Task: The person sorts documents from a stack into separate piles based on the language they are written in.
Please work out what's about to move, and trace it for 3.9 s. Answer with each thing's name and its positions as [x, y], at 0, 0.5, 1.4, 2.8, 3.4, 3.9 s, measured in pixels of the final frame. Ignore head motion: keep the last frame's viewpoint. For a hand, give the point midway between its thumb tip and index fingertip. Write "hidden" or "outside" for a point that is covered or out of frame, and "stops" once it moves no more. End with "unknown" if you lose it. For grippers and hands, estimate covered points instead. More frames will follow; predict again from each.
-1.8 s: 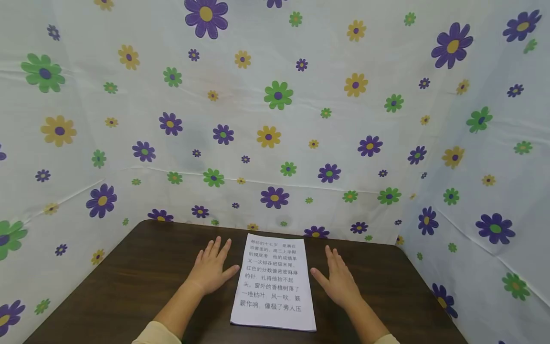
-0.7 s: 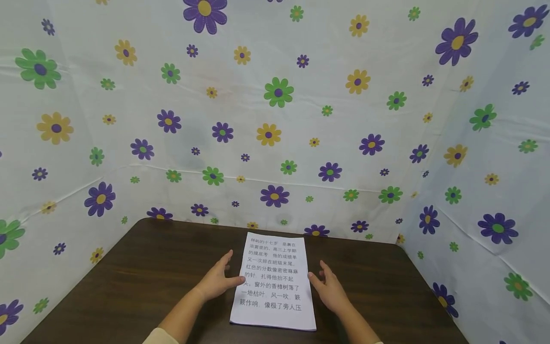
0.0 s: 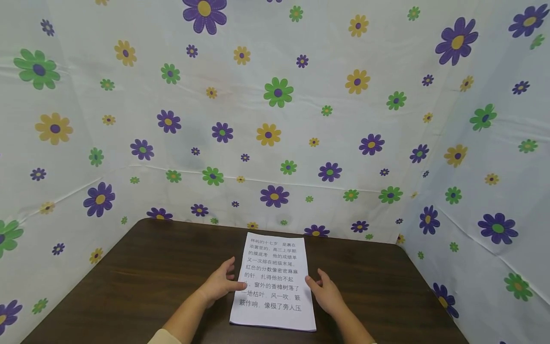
white sheet with large Chinese text: [274, 275] [275, 276] [276, 277] [276, 264] [276, 255] [275, 249]
left hand: [238, 275] [238, 277] [239, 281] [239, 270] [239, 261] [237, 256]
right hand: [314, 277] [312, 281] [311, 286] [312, 273] [314, 264] [314, 258]

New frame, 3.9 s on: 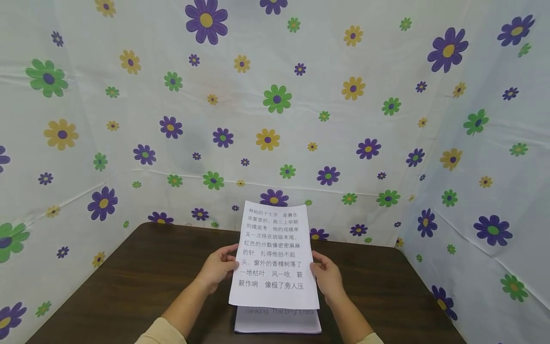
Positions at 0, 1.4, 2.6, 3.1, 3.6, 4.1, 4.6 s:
white sheet with large Chinese text: [274, 251] [241, 248] [205, 252] [198, 259] [193, 265] [193, 271] [191, 275]
left hand: [237, 258] [201, 254] [161, 260] [154, 264] [151, 270] [150, 276] [149, 277]
right hand: [313, 260] [279, 257] [243, 262] [234, 266] [231, 275] [229, 280] [226, 281]

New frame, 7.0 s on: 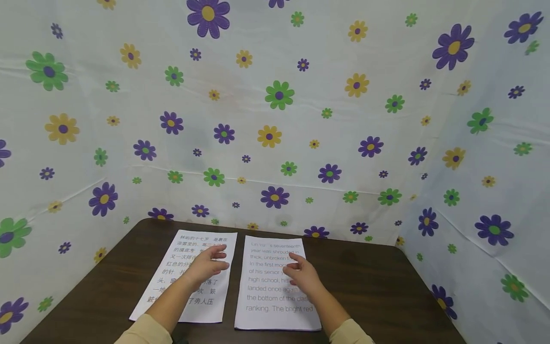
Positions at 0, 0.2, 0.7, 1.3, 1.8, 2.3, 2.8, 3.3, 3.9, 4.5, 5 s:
white sheet with English text: [276, 278] [276, 278] [276, 278] [276, 278] [276, 278] [276, 278] [276, 279] [276, 276] [279, 269] [280, 264] [285, 261]
left hand: [225, 259] [231, 262] [239, 266] [240, 275] [241, 278] [240, 279] [240, 279] [238, 274] [241, 271] [242, 264] [249, 258]
right hand: [286, 264] [294, 263] [311, 265] [316, 279] [313, 283] [310, 286] [310, 287] [311, 284] [311, 282] [313, 272] [321, 266]

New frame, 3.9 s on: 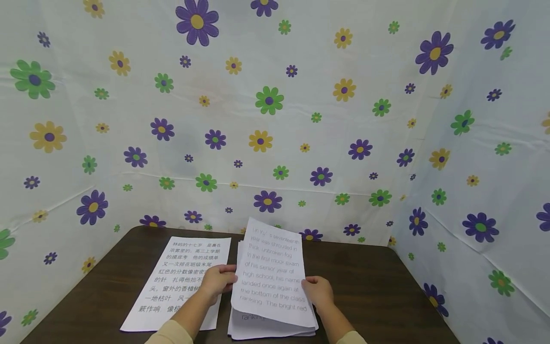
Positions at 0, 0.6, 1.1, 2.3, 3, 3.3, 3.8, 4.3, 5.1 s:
white sheet with English text: [272, 272] [274, 268] [279, 264] [311, 262] [333, 267] [341, 272] [353, 281] [353, 288] [353, 292]
left hand: [234, 276] [236, 268] [242, 263] [273, 258] [296, 265] [306, 269] [318, 276] [316, 283] [323, 293]
right hand: [305, 284] [307, 275] [315, 268] [349, 266] [372, 274] [382, 279] [392, 288] [391, 291] [392, 296]

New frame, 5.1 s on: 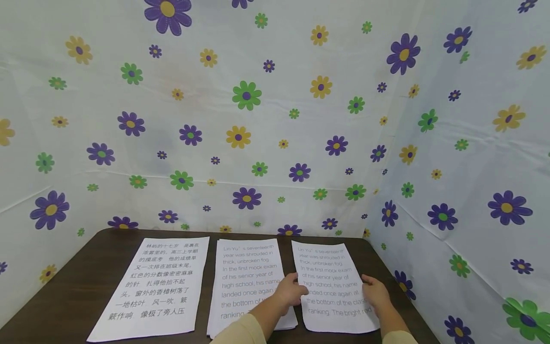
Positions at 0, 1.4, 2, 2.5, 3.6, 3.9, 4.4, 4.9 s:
left hand: [303, 286] [264, 258] [230, 252] [210, 253] [211, 273] stops
right hand: [366, 284] [332, 260] [313, 254] [303, 254] unknown

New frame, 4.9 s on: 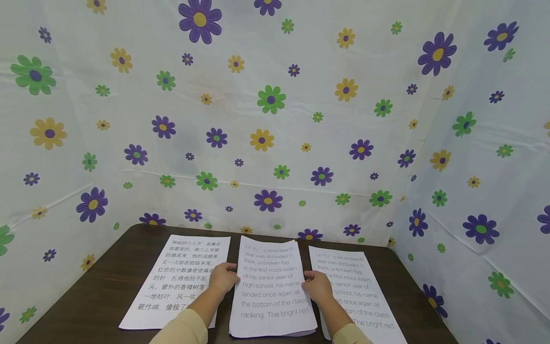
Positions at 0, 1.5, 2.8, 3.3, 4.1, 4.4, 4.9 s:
white sheet with English text: [272, 283] [271, 265] [307, 264] [322, 266] [339, 272] [345, 274] [352, 283]
left hand: [235, 275] [234, 256] [270, 253] [285, 255] [300, 261] [307, 262] [315, 269]
right hand: [304, 283] [306, 267] [345, 267] [360, 271] [378, 277] [385, 280] [391, 289]

